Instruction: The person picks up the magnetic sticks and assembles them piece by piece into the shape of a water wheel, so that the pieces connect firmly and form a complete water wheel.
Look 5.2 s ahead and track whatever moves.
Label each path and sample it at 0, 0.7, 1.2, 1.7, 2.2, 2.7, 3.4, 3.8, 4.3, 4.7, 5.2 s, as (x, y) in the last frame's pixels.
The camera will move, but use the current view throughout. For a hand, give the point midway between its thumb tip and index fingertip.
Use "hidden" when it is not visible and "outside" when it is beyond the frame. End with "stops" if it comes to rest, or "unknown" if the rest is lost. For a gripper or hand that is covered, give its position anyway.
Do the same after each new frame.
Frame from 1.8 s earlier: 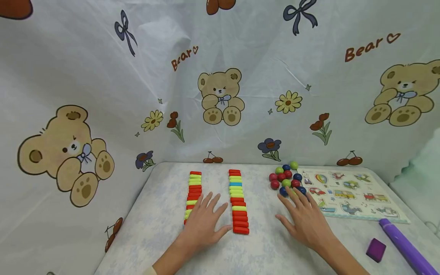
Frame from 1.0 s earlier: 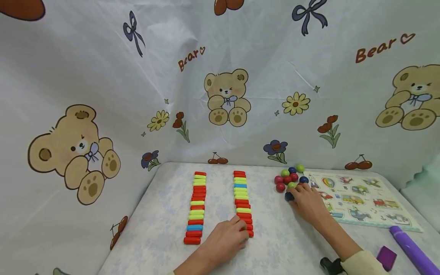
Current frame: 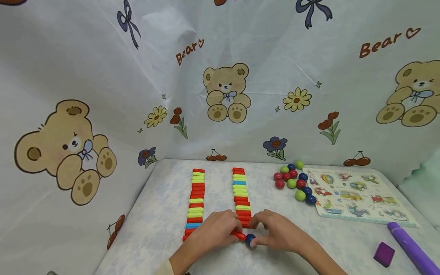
dark blue magnetic ball: (250, 240) (243, 250) (243, 250) (243, 250) (244, 251) (244, 251) (245, 251) (247, 245) stops
red magnetic stick: (239, 235) (234, 240) (234, 243) (233, 244) (233, 247) (231, 248) (231, 257) (235, 257) (236, 256) (235, 255) (236, 262)
red magnetic stick: (245, 225) (248, 232) (244, 239) (242, 236) (240, 237) (239, 238) (236, 243) (235, 241) (234, 243) (233, 242) (230, 247)
red magnetic stick: (245, 218) (245, 218) (245, 218) (241, 218) (252, 229) (251, 238) (244, 235) (240, 231) (240, 232) (240, 233) (238, 239)
red magnetic stick: (243, 213) (243, 213) (243, 213) (243, 213) (243, 213) (243, 213) (246, 216) (254, 224) (250, 232) stops
left hand: (243, 240) (237, 243) (238, 246) (236, 248) (235, 252) (240, 241) (237, 245) (236, 245) (237, 240) (241, 237) (239, 241)
right hand: (253, 237) (252, 235) (247, 240) (249, 227) (256, 232) (254, 242) (253, 223) (258, 228) (254, 235) (254, 235) (252, 221)

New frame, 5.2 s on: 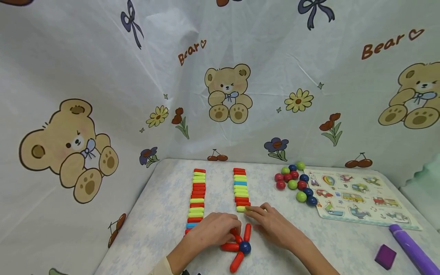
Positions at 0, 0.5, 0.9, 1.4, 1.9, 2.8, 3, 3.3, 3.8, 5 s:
red magnetic stick: (236, 262) (249, 257) (249, 257) (249, 257) (254, 255) (255, 256) (256, 256) (256, 256) (251, 257) (245, 258)
red magnetic stick: (230, 247) (235, 250) (235, 251) (235, 252) (239, 256) (239, 257) (240, 257) (240, 257) (236, 254) hidden
red magnetic stick: (239, 239) (234, 238) (233, 238) (231, 240) (230, 245) (232, 247) hidden hidden hidden hidden
red magnetic stick: (247, 232) (240, 229) (240, 229) (238, 231) (236, 234) (236, 233) hidden hidden hidden hidden
yellow magnetic stick: (243, 209) (255, 220) (251, 226) (249, 228) (245, 226) (246, 225) (245, 224) (245, 224) (249, 226) (256, 230)
red magnetic stick: (243, 204) (243, 204) (243, 204) (243, 204) (242, 205) (259, 231) (257, 235) (257, 234) (260, 239) (261, 246)
green magnetic ball: (301, 197) (301, 197) (301, 197) (301, 197) (301, 197) (301, 197) (301, 197) (301, 197) (301, 196) (264, 221)
left hand: (239, 241) (238, 240) (241, 232) (240, 235) (237, 238) (248, 242) (249, 244) stops
right hand: (253, 222) (259, 225) (256, 227) (253, 228) (251, 212) (264, 235) (262, 238) (262, 237) (301, 198) (265, 225)

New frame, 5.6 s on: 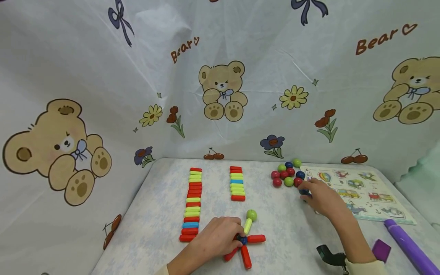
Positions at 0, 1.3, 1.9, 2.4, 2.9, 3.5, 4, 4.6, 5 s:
red magnetic stick: (246, 257) (253, 252) (258, 247) (261, 244) (262, 239) (261, 233) (261, 232) (259, 227) (257, 226)
red magnetic stick: (230, 254) (237, 256) (245, 254) (249, 254) (254, 253) (257, 249) (257, 248) (260, 246) (261, 244)
red magnetic stick: hidden hidden hidden (235, 250) (240, 252) (244, 252) (246, 252) (249, 252) (251, 253)
yellow magnetic stick: (247, 227) (242, 221) (243, 221) (241, 220) hidden hidden hidden hidden (240, 233)
red magnetic stick: (256, 239) (255, 232) (257, 227) (255, 225) (251, 222) (246, 220) (246, 219) stops
green magnetic ball: (252, 215) (242, 211) (240, 210) (236, 210) (229, 212) (225, 214) (224, 215) hidden hidden
dark blue magnetic ball: hidden (266, 224) (266, 218) (262, 215) (254, 210) (245, 209) (245, 208) (242, 208) (237, 209)
dark blue magnetic ball: (304, 191) (304, 191) (304, 191) (303, 189) (301, 196) (281, 217) (274, 228) (271, 221) (267, 218)
left hand: (247, 246) (248, 244) (252, 241) stops
right hand: (302, 198) (268, 228) (269, 222) (299, 190) (302, 197) (282, 220) (276, 231) (272, 223) (285, 194)

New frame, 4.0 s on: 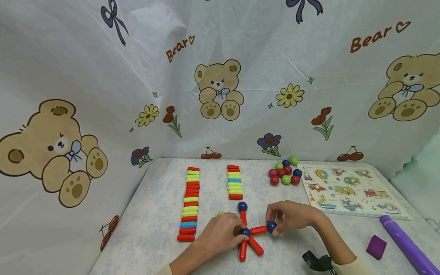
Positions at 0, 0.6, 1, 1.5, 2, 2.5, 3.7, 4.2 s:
red magnetic stick: (258, 230) (257, 226) (255, 224) (252, 222) (247, 220) (248, 220) (247, 219) (243, 218)
red magnetic stick: (255, 246) (257, 244) (259, 243) (260, 239) (259, 233) (259, 233) (259, 232) (257, 227)
red magnetic stick: (243, 251) (246, 251) (249, 251) (253, 249) (256, 246) (257, 246) (256, 245) (258, 242)
red magnetic stick: hidden (234, 246) (236, 249) (240, 250) (245, 252) (246, 251) (246, 250) (250, 250)
green magnetic ball: (221, 214) hidden hidden hidden hidden hidden hidden (222, 256)
dark blue magnetic ball: (242, 206) (239, 207) (234, 208) (229, 210) (222, 214) (222, 214) (220, 214) hidden
dark blue magnetic ball: (272, 226) (268, 219) (264, 216) (258, 211) (250, 207) (249, 208) (247, 207) (242, 207)
red magnetic ball: (295, 180) (295, 180) (295, 180) (298, 184) (297, 196) (277, 222) (271, 226) (268, 220)
right hand: (273, 229) (269, 221) (283, 192) (301, 187) (297, 198) (280, 225) (269, 235) (266, 225)

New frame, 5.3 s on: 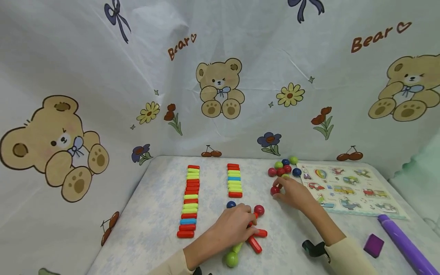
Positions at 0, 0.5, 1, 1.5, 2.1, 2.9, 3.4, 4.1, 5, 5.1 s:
red magnetic stick: (255, 217) (254, 216) (252, 214) (250, 213) (247, 212) hidden hidden hidden (243, 218) (243, 218)
red magnetic stick: (260, 233) (261, 233) (260, 230) (258, 226) (257, 222) (255, 217) (256, 217) (258, 216) (255, 220) (255, 220)
red magnetic stick: (254, 244) (255, 246) (255, 244) (256, 238) (260, 235) stops
yellow magnetic stick: (237, 247) (237, 248) (237, 248) (243, 244) (248, 245) (253, 245) stops
green magnetic ball: (232, 260) (231, 259) (231, 258) (240, 261) (250, 263) (260, 261) stops
dark blue magnetic ball: hidden (214, 227) hidden hidden (224, 251) (232, 257) stops
dark blue magnetic ball: (231, 205) (231, 206) (231, 205) (226, 207) (221, 213) (217, 220) (219, 222) stops
red magnetic ball: (259, 210) (259, 210) (258, 209) (253, 205) (246, 204) (238, 204) stops
red magnetic ball: (275, 190) (275, 223) (272, 230) (270, 222) (267, 215) (260, 209) stops
green magnetic ball: (285, 177) (285, 177) (285, 177) (285, 177) (285, 179) (285, 192) (281, 216) (276, 234) stops
left hand: (260, 233) (264, 236) (262, 233) (253, 233) (255, 235) (257, 234) (263, 235) (265, 236) (241, 197) (238, 197)
right hand: (277, 194) (278, 228) (275, 234) (272, 226) (286, 181) (286, 195) (282, 219) (278, 239) (267, 215) (265, 214)

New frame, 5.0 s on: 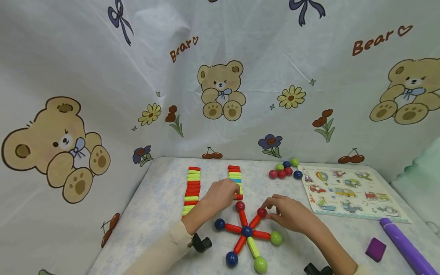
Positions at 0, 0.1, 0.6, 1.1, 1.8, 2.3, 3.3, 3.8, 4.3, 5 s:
red magnetic stick: (255, 222) (255, 222) (255, 222) (255, 222) (255, 222) (255, 222) (260, 229) stops
red magnetic stick: (261, 235) (261, 235) (261, 235) (261, 235) (261, 235) (261, 235) (260, 242) stops
yellow magnetic stick: (253, 247) (253, 247) (253, 247) (253, 247) (253, 247) (253, 247) (247, 250) stops
green magnetic ball: (261, 265) (261, 265) (261, 265) (261, 265) (261, 265) (261, 265) (247, 268) (241, 268) stops
dark blue magnetic ball: (232, 260) (232, 260) (232, 260) (232, 260) (232, 260) (232, 260) (222, 250) (220, 245) stops
dark blue magnetic ball: (220, 225) (220, 225) (220, 225) (220, 225) hidden hidden (224, 216) (227, 214) (228, 214) hidden
red magnetic ball: (240, 206) (240, 206) (240, 206) hidden hidden hidden (248, 208) (252, 209) stops
red magnetic ball: (262, 212) (262, 212) (262, 212) (263, 213) (263, 213) (263, 213) (271, 225) (274, 231) stops
green magnetic ball: (276, 238) (276, 238) (276, 238) (276, 238) (276, 238) (276, 238) (275, 251) (274, 255) stops
red magnetic stick: (238, 197) (238, 197) (239, 198) (251, 197) (252, 208) (253, 210) (260, 216) stops
yellow magnetic stick: (239, 192) (239, 192) (239, 192) hidden hidden hidden (239, 194) (240, 196) (240, 199) (240, 205)
left hand: (242, 199) (239, 198) (238, 202) (252, 201) (253, 211) (254, 211) (237, 204) (241, 201) (243, 200) (242, 207)
right hand: (268, 218) (266, 216) (266, 217) (266, 217) (267, 217) (267, 217) (273, 225) stops

